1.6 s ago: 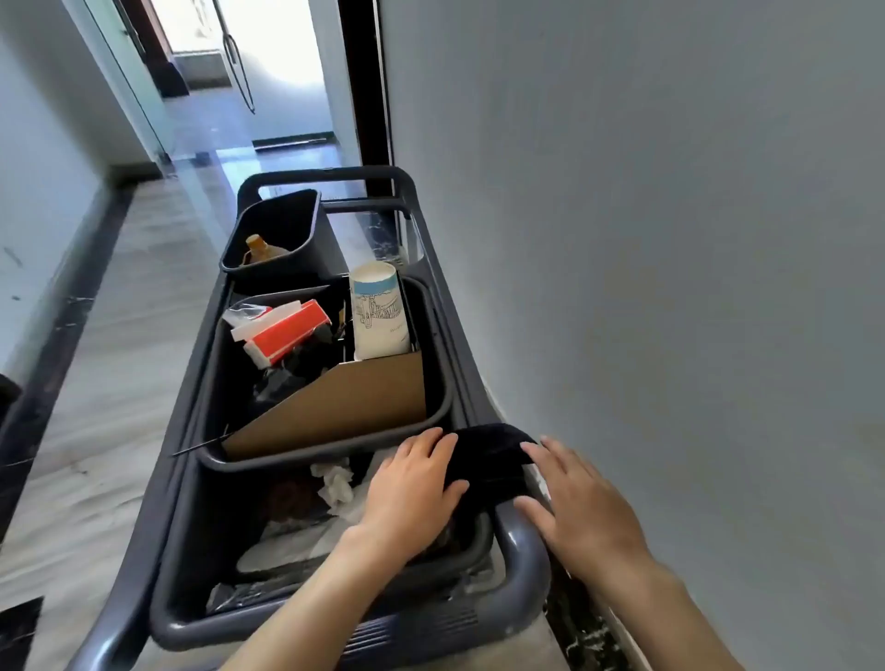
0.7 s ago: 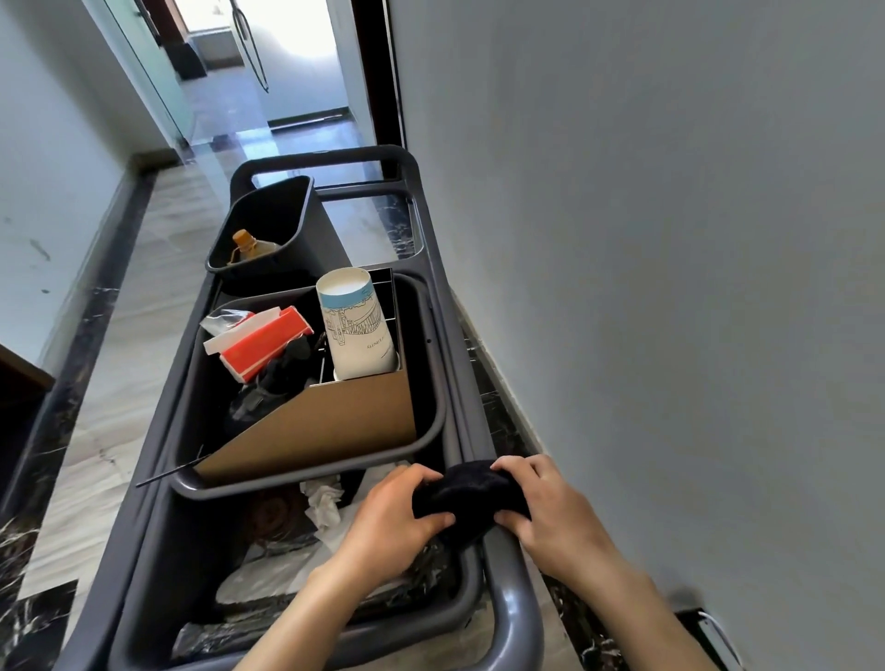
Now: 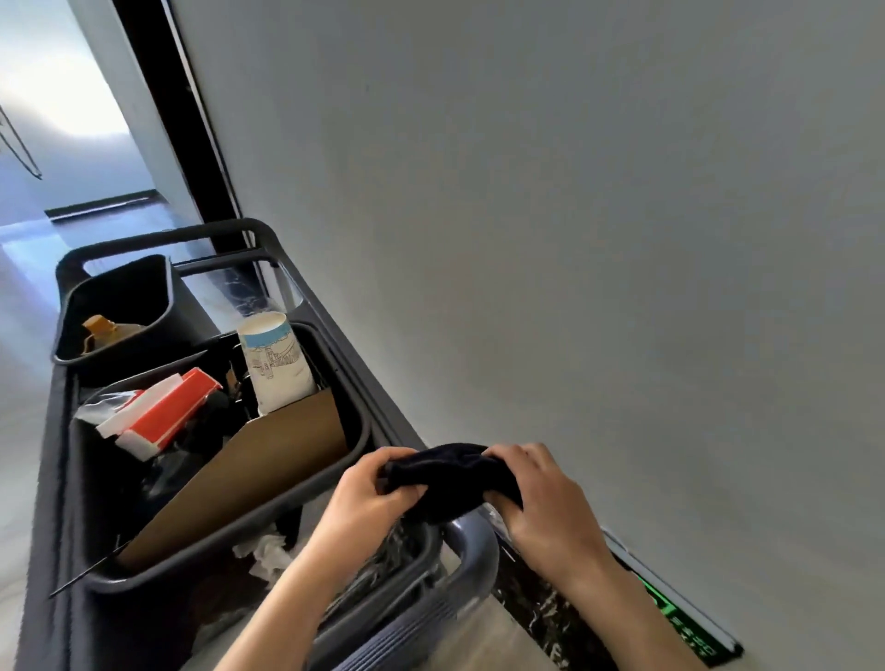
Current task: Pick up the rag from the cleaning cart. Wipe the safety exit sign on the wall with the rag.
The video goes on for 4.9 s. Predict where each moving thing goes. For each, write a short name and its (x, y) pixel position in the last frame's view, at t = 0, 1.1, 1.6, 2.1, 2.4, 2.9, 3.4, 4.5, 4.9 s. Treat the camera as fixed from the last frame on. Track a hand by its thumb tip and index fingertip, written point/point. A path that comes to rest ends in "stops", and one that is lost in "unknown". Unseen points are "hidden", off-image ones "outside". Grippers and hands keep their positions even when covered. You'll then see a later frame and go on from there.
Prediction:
black rag: (451, 480) outside (728, 664) (676, 650) (679, 660) (686, 649) (673, 616) (607, 545) (656, 583)
left hand: (419, 488)/(426, 461) (784, 658)/(798, 661) (686, 629)/(693, 623) (656, 636)/(658, 628) (658, 634)/(668, 644) (679, 528)/(692, 507) (700, 522)/(726, 508) (695, 522)/(731, 526) (694, 523)/(732, 526)
right hand: (482, 483)/(478, 456) outside outside/(754, 650) (688, 655)/(682, 640) (680, 650)/(688, 647) (695, 650)/(690, 634) (665, 620)/(676, 602) (612, 572)/(618, 541) (661, 614)/(668, 581)

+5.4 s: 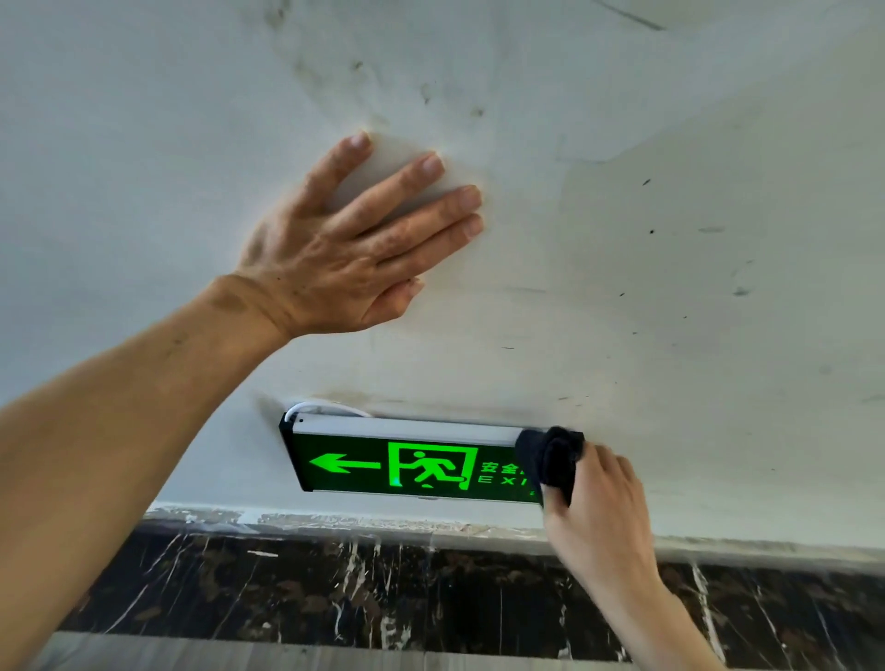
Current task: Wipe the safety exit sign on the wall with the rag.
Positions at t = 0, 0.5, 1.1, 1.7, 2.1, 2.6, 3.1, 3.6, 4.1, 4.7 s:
black rag: (550, 461) (623, 519) (592, 481) (563, 522) (570, 500) (486, 480) (345, 470) (391, 512) (548, 506) (408, 487)
right hand: (545, 492)/(556, 465) (605, 518)/(647, 484) (582, 494)/(601, 451) (556, 525)/(574, 499) (544, 497)/(595, 492) (457, 482)/(506, 466) (315, 482)/(353, 452) (373, 519)/(413, 494) (517, 507)/(568, 496) (376, 498)/(422, 476)

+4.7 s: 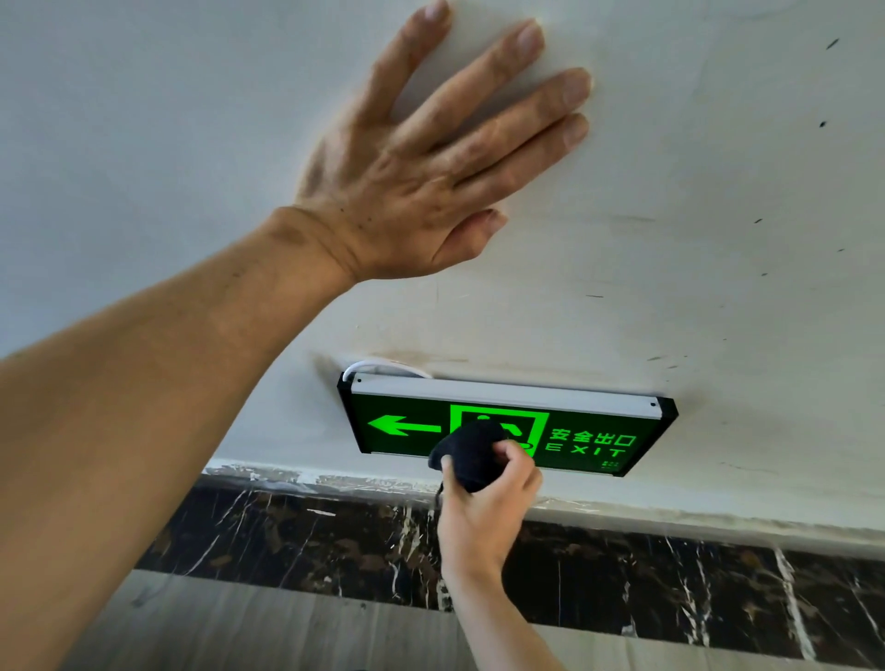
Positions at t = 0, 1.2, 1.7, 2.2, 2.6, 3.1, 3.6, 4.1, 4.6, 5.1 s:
black rag: (473, 452) (633, 498) (497, 470) (359, 458) (367, 477) (547, 542) (515, 580) (328, 483) (304, 387) (335, 436)
left hand: (492, 182)/(566, 83) (491, 180)/(564, 80) (495, 185)/(566, 92) (500, 193)/(574, 84) (502, 200)/(572, 82) (525, 271)/(554, 133) (496, 572)/(502, 527) (323, 487)/(325, 460) (325, 415)/(291, 368) (335, 452)/(332, 413)
right hand: (438, 462)/(488, 441) (604, 497)/(659, 492) (472, 485)/(514, 463) (349, 473)/(370, 445) (356, 490)/(384, 462) (535, 554)/(581, 511) (509, 590)/(519, 516) (501, 263)/(486, 161) (516, 223)/(503, 132) (513, 222)/(503, 130)

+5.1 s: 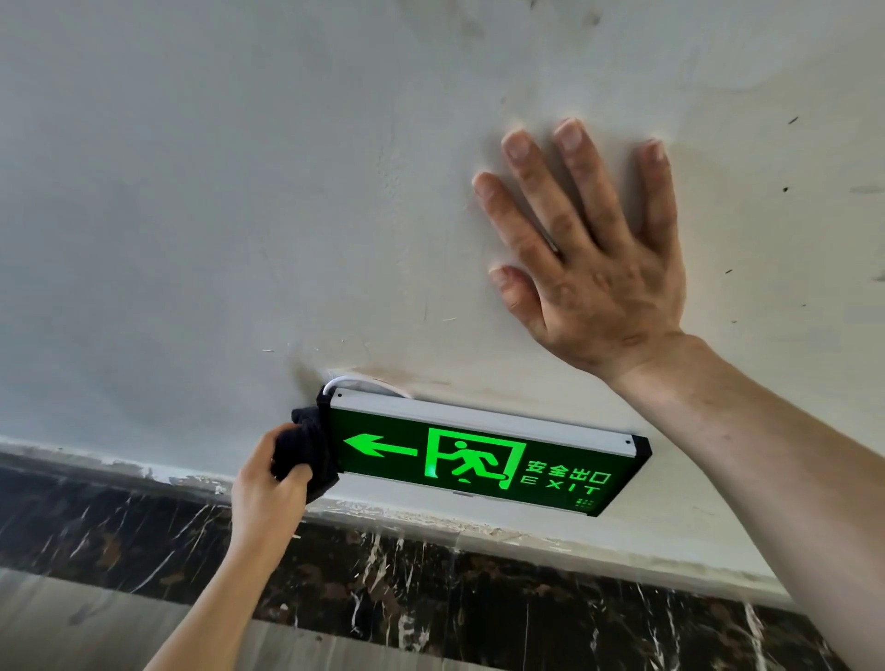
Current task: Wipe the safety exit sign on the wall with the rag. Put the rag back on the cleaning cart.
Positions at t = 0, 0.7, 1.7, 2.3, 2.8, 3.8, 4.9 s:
black rag: (307, 451) (357, 512) (581, 562) (515, 559) (495, 553) hidden hidden
left hand: (305, 468)/(307, 427) (354, 527)/(349, 496) (580, 579)/(579, 537) (514, 591)/(518, 540) (507, 559)/(486, 507) unknown
right hand: (502, 251)/(496, 165) (502, 248)/(496, 160) (505, 244)/(496, 161) (510, 270)/(506, 162) outside/(565, 547) unknown

